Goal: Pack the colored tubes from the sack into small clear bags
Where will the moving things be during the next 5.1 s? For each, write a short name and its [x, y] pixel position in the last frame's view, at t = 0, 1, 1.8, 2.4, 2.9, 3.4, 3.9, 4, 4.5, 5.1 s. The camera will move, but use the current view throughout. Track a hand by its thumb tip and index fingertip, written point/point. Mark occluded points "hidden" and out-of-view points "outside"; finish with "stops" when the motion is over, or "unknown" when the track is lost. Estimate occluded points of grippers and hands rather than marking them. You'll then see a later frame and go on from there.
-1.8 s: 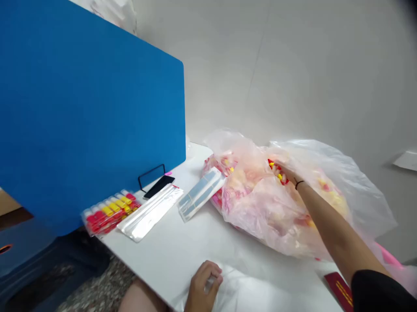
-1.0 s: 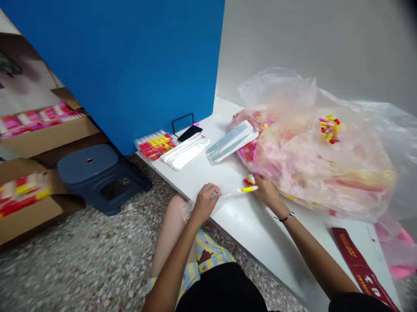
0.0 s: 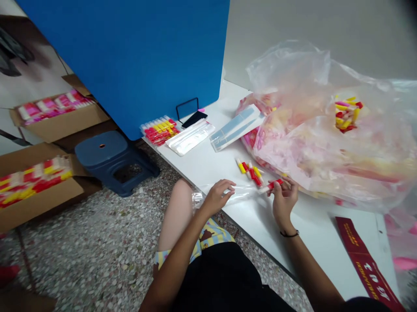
small clear plastic bag: [225, 194] [226, 203] [228, 203] [225, 204] [245, 208] [237, 228] [254, 231] [254, 231] [255, 235] [251, 237]
red and white tube: [274, 185] [254, 203] [254, 209] [252, 207] [261, 200] [260, 196] [260, 201] [260, 201] [261, 206] [263, 217]
left hand: [234, 191]/[234, 194] [236, 199]/[235, 200] [239, 202]/[241, 193] [239, 200]/[241, 192] [254, 187]/[257, 187] [256, 190]/[259, 191] [254, 196]/[255, 195] [254, 197]/[256, 195] [253, 196]/[252, 200] [253, 194]/[256, 195]
right hand: [275, 182]/[283, 180] [258, 193]/[256, 186] [256, 197]/[255, 195] [250, 199]/[255, 204] [262, 195]/[262, 195] [262, 197]/[260, 192] [261, 197]/[260, 195] [262, 196]/[264, 194] [258, 200]/[262, 196] [263, 207]/[261, 201]

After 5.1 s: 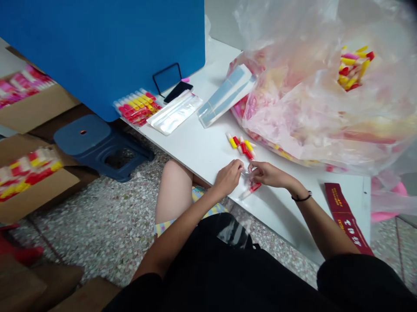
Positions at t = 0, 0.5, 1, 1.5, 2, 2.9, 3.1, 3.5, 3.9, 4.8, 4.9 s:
small clear plastic bag: [240, 208] [235, 187] [233, 187] [229, 181] [226, 178] [225, 171] [223, 170] [227, 174] [225, 172] [227, 170] [228, 170]
red and white tube: [251, 190] [254, 183] [252, 180] [253, 180] [249, 182] [243, 179] [242, 178] [240, 176] stops
left hand: [242, 169]/[245, 170] [240, 189]/[238, 190] [239, 188]/[246, 176] [256, 190]/[251, 169] [254, 188]/[249, 165] [247, 186]/[248, 171] [245, 188]/[250, 172] [234, 177]/[235, 172] [235, 180]/[240, 166] [241, 187]/[247, 167] [240, 187]/[250, 168]
right hand: [252, 180]/[250, 174] [256, 174]/[258, 173] [254, 181]/[254, 180] [256, 174]/[259, 176] [254, 178]/[257, 178] [252, 180]/[253, 183] [251, 182]/[252, 184] [254, 178]/[256, 179] [247, 187]/[243, 184] [247, 189]/[237, 185] [247, 189]/[235, 184]

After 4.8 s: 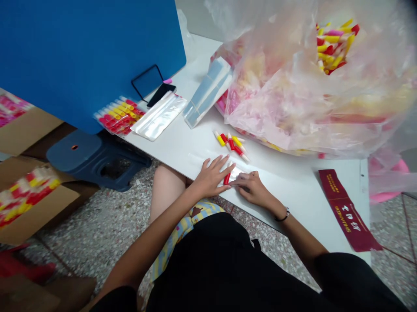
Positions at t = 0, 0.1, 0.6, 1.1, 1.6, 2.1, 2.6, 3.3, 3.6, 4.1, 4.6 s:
small clear plastic bag: [216, 170] [217, 169] [201, 182] stops
red and white tube: [228, 176] [227, 176] [212, 180] [214, 178] [214, 179] stops
red and white tube: [240, 153] [240, 153] [240, 153] [249, 152] [241, 162] [237, 167] [236, 161] [233, 169] [233, 170] [232, 172] [230, 174]
left hand: [231, 186]/[236, 165] [230, 186]/[239, 165] [220, 185]/[214, 163] [228, 186]/[218, 156] [229, 188]/[217, 155] [230, 188]/[218, 156] [231, 188]/[219, 157] [231, 186]/[218, 157] stops
right hand: [239, 187]/[227, 184] [238, 187]/[226, 183] [246, 161]/[244, 161] [244, 160]/[251, 140] [238, 164]/[239, 164] [236, 165]/[234, 150] [235, 160]/[234, 147] [233, 168]/[233, 156] [233, 169]/[229, 158] [229, 164]/[228, 159] [224, 166]/[229, 165]

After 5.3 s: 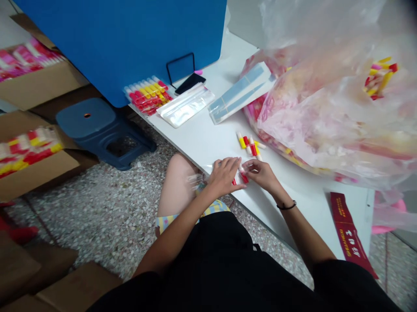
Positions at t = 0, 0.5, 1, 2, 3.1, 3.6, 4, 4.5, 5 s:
small clear plastic bag: [220, 177] [224, 174] [227, 170] [233, 173] [230, 173] [240, 180] [237, 184] [220, 174] [221, 174]
red and white tube: [233, 180] [238, 178] [240, 174] [245, 175] [243, 173] [243, 177] [239, 186] [236, 176] [235, 176]
red and white tube: [244, 176] [251, 174] [251, 170] [255, 174] [250, 172] [248, 176] [244, 184] [239, 175] [238, 175]
yellow and white tube: hidden hidden hidden [257, 147] [257, 147] [257, 147] [257, 147] [257, 149] [264, 158]
left hand: [247, 184]/[242, 159] [250, 181]/[244, 157] [251, 181]/[250, 154] [247, 189]/[248, 159] [250, 177]/[247, 157] [244, 161]/[247, 162] [246, 160]/[248, 163] [246, 184]/[244, 155] [246, 184]/[246, 154]
right hand: [243, 173]/[244, 168] [253, 166]/[253, 168] [258, 163]/[258, 166] [263, 168]/[263, 164] [252, 165]/[256, 153] [253, 164]/[253, 149] [245, 169]/[244, 153] [259, 157]/[259, 151] [259, 162]/[263, 152]

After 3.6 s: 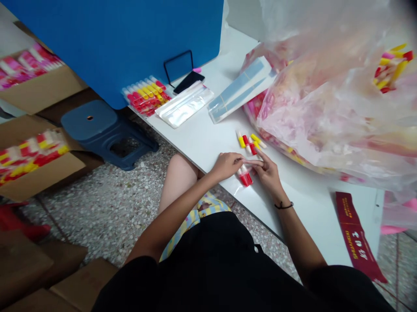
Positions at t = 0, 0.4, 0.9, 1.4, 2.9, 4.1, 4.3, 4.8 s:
small clear plastic bag: [240, 180] [237, 184] [219, 174] stops
red and white tube: [243, 178] [239, 187] [236, 176] [235, 177] [236, 178] [237, 179] [238, 178] hidden
red and white tube: [248, 176] [244, 184] [239, 175] [238, 176] hidden hidden hidden hidden
yellow and white tube: [257, 146] [257, 146] [257, 148] [264, 158] [245, 172] stops
left hand: [244, 161]/[247, 162] [246, 160]/[248, 163] [246, 184]/[244, 155] [246, 185]/[245, 153] stops
right hand: [253, 164]/[253, 148] [244, 169]/[244, 152] [260, 156]/[259, 150] [259, 162]/[264, 151] [253, 161]/[256, 157] [254, 158]/[254, 160] [250, 160]/[248, 159] [252, 158]/[250, 155]

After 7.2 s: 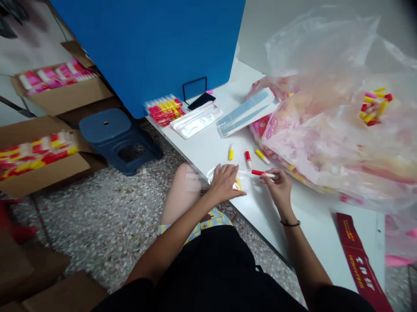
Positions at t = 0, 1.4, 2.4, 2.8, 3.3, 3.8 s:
red and white tube: [261, 173] [245, 177] [252, 177] [265, 172] [255, 183] [257, 185]
right hand: [263, 175]/[269, 173] [253, 177]/[250, 176] [253, 183]/[254, 172] [262, 169]/[269, 167] [255, 186]/[254, 177] [255, 184]/[250, 178]

